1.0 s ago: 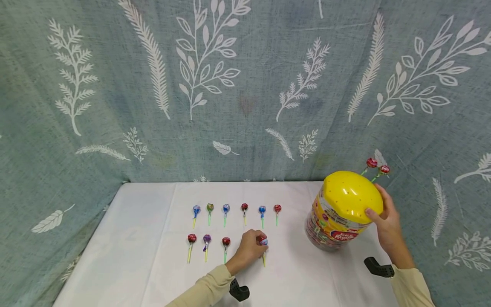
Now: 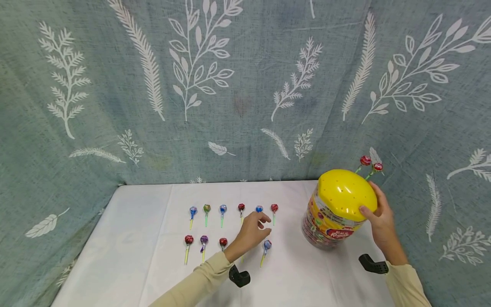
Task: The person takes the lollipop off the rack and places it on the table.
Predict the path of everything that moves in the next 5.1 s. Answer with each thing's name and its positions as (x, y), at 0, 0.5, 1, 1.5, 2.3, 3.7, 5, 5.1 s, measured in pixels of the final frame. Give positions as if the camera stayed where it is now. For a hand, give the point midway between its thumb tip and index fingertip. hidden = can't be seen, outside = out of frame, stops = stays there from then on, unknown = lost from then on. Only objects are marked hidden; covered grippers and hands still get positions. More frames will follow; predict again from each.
red lollipop with green stick: (364, 162) (364, 162) (364, 162) (364, 162) (357, 151) (303, 190) (283, 236) (282, 239)
left hand: (261, 225) (284, 190) (317, 166) (343, 157) (349, 152) (295, 188) (277, 235) (275, 237)

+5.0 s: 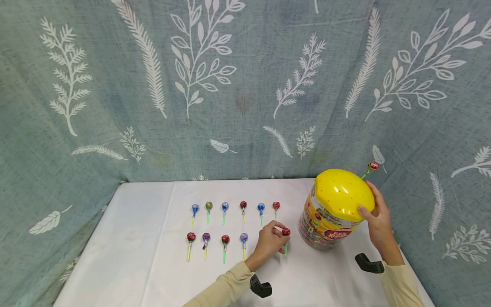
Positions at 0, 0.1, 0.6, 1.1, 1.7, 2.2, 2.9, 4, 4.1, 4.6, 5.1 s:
red lollipop with green stick: (285, 234) (284, 237) (279, 238) (277, 246) stops
red and green lollipop with green stick: (372, 167) (372, 167) (372, 167) (372, 167) (372, 167) (372, 167) (372, 167) (373, 168) (372, 168) (374, 162) (351, 149)
left hand: (279, 232) (277, 235) (271, 236) (269, 236) (277, 205) (291, 176) (322, 157) (365, 169) (363, 168) (365, 163) (343, 148)

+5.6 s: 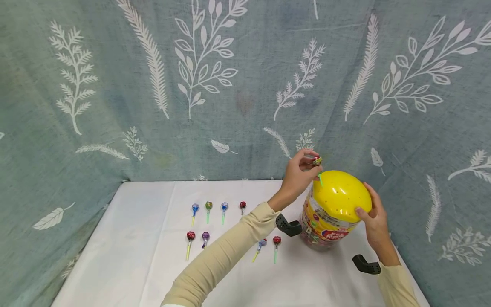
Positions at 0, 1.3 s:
red and green lollipop with green stick: (317, 163) (294, 224)
left hand: (311, 162) (286, 222)

